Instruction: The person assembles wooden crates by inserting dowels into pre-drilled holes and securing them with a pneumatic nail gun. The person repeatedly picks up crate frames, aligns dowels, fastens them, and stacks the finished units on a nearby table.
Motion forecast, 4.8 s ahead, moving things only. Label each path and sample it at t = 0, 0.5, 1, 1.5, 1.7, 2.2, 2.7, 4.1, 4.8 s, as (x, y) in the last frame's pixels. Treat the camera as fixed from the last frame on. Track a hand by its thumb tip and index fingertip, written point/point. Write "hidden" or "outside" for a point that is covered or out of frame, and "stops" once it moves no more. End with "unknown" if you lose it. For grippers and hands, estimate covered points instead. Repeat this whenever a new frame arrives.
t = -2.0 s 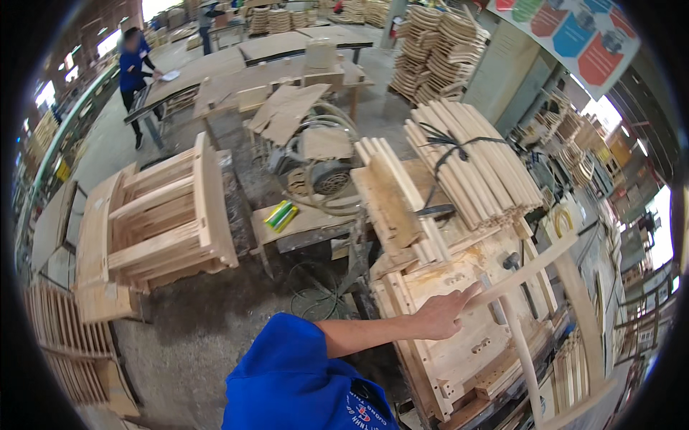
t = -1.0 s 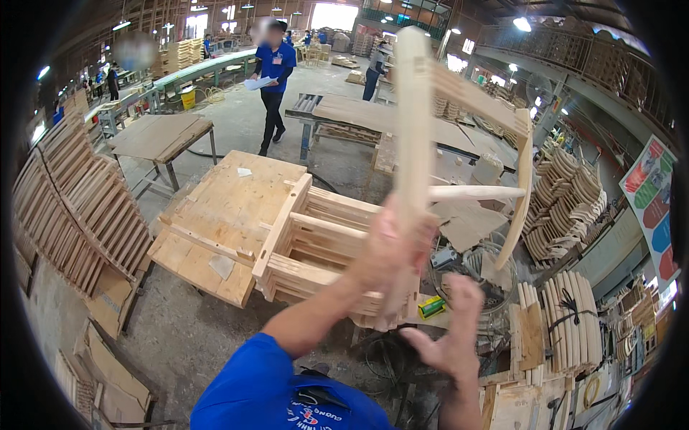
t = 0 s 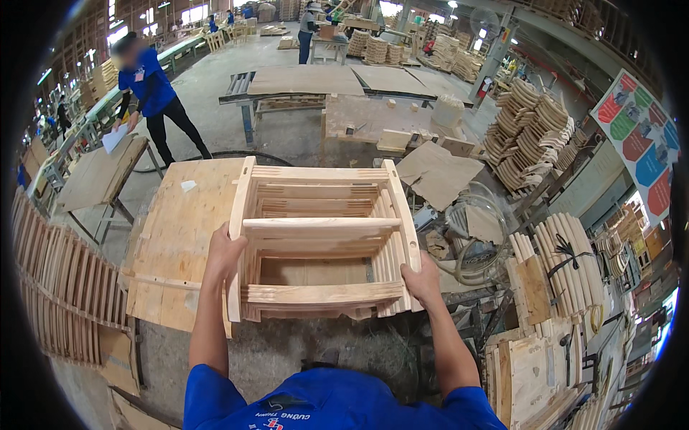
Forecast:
assembled wooden frame: (321, 228) (311, 231) (314, 232) (318, 231) (325, 232) (410, 259) stops
left hand: (243, 240)/(243, 225) (242, 238)/(239, 226) (243, 237)/(242, 223) (235, 235)/(236, 226) (232, 232)/(233, 224) (332, 238)/(327, 222) (491, 407)/(494, 400) (512, 352)/(517, 341) (504, 348)/(505, 336)
right hand: (402, 265)/(409, 256) (403, 265)/(408, 250) (405, 263)/(408, 248) (395, 259)/(404, 244) (389, 258)/(401, 244) (421, 386)/(423, 379) unknown

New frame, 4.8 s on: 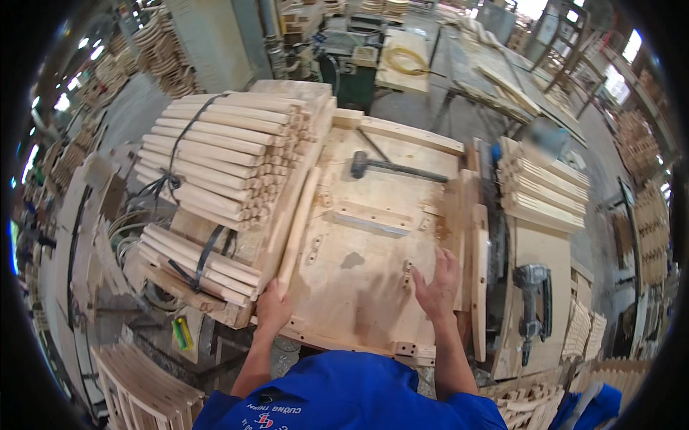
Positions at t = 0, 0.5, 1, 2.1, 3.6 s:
curved wooden side rail: (297, 234) (298, 228) (286, 231) (293, 238) (286, 256)
wooden dowel: hidden hidden (212, 260) (321, 290) (366, 258)
left hand: (286, 294)/(276, 280) (284, 302)/(271, 294) (281, 306)/(271, 300) (278, 305)/(268, 303) (288, 307)/(277, 295)
right hand: (415, 270)/(438, 248) (303, 228)/(309, 219) (260, 278)/(263, 270) (378, 311)/(376, 307) (386, 269)/(389, 259)

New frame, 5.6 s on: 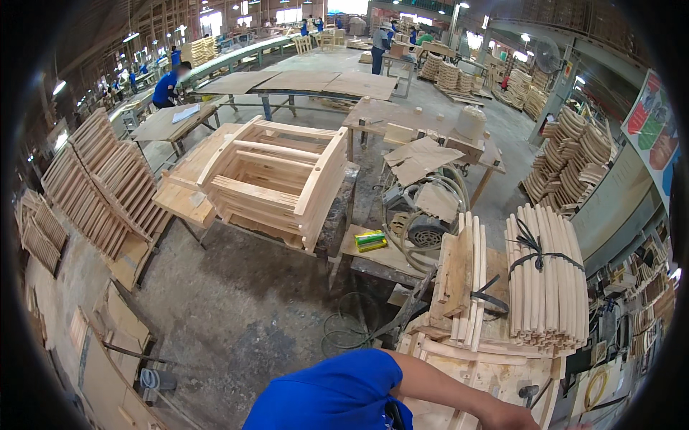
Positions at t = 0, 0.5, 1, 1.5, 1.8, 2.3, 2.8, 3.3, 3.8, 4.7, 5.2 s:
wooden dowel: hidden (458, 423) (458, 423) (458, 423) (458, 423) (458, 423) (458, 423) (455, 417) (449, 416) (443, 413) (440, 412)
flat wooden slat: hidden (502, 425) outside (492, 416) stops
left hand: outside outside (482, 380)/(486, 376) (484, 373)/(485, 372) (483, 371)/(483, 370) (486, 378)/(485, 375) (489, 400)/(491, 397) outside outside outside outside
right hand: outside outside outside (489, 423)/(504, 418) (488, 418)/(495, 417) outside outside outside outside stops

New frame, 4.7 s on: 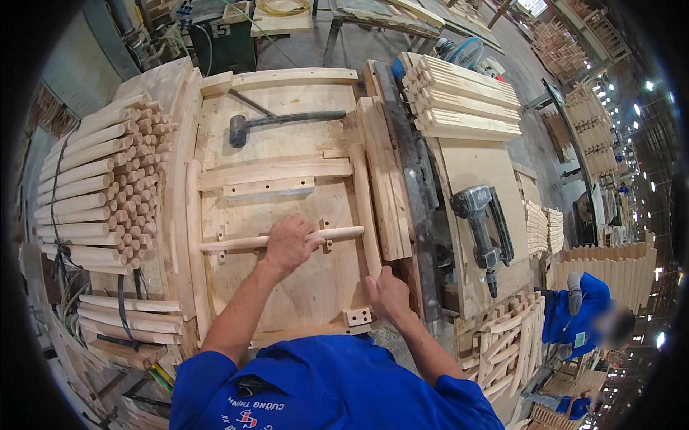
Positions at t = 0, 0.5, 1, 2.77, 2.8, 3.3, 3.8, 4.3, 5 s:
curved wooden side rail: (366, 220) (367, 216) (366, 217) (352, 215) (351, 217) (340, 221) stops
pneumatic nail gun: (482, 227) (482, 227) (482, 227) (482, 227) (482, 227) (482, 227) (481, 216) (381, 270) (354, 273)
left hand: (320, 243)/(314, 234) (333, 183)/(325, 163) (331, 177)/(324, 156) (312, 174)/(290, 154) (312, 175)/(289, 154) (295, 193)/(269, 160) (292, 191)/(269, 156) (340, 269)/(360, 271) (310, 258)/(326, 260)
right hand: (367, 279)/(382, 278) (367, 280)/(382, 278) (367, 282)/(382, 280) (363, 275)/(378, 277) (363, 275)/(379, 277) (403, 275)/(411, 267) (477, 219)/(493, 202) (373, 302)/(380, 265) (333, 291)/(355, 274)

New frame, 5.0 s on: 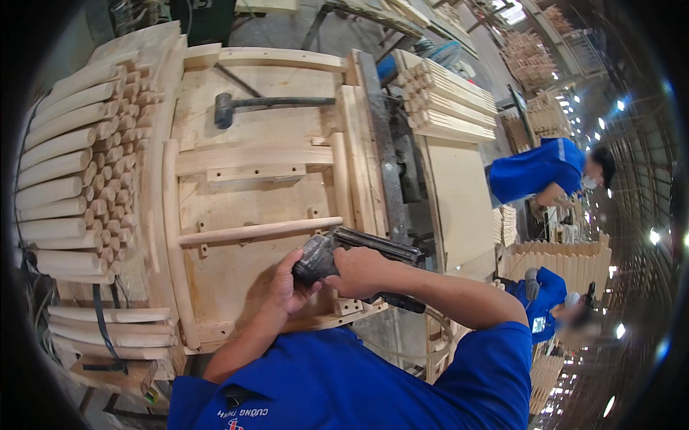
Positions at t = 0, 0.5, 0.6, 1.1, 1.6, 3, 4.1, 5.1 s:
pneumatic nail gun: (350, 263) (285, 258) (257, 254) (232, 238) (297, 259) hidden hidden hidden
assembled wooden frame: hidden hidden hidden hidden hidden (293, 212) hidden outside
left hand: (300, 248)/(315, 250) (242, 278)/(265, 273) (220, 281)/(240, 272) (201, 273)/(220, 262) (230, 282)/(208, 271) (210, 271)/(201, 240) unknown
right hand: (327, 282)/(346, 264) (302, 293)/(272, 265) (278, 290)/(249, 260) (248, 279)/(228, 250) (302, 295)/(299, 264) (388, 258)/(385, 241) unknown

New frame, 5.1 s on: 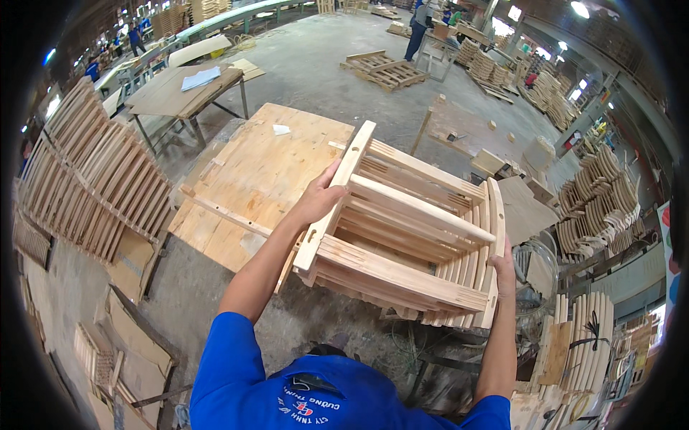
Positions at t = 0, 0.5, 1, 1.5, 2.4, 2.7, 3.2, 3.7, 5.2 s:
assembled wooden frame: (415, 220) (413, 217) (456, 275) (461, 270) (471, 259) stops
curved wooden side rail: hidden hidden hidden hidden hidden outside (533, 398) stops
wooden dowel: hidden hidden hidden hidden hidden hidden (553, 359) (553, 359) (519, 415)
left hand: (344, 189)/(341, 160) (334, 187)/(340, 170) (465, 268)/(469, 258) outside outside outside (510, 405)/(513, 394) (509, 401)/(511, 392) (506, 398)/(511, 392)
right hand: (493, 256)/(499, 229) (491, 254)/(497, 235) (419, 391)/(423, 387) unknown

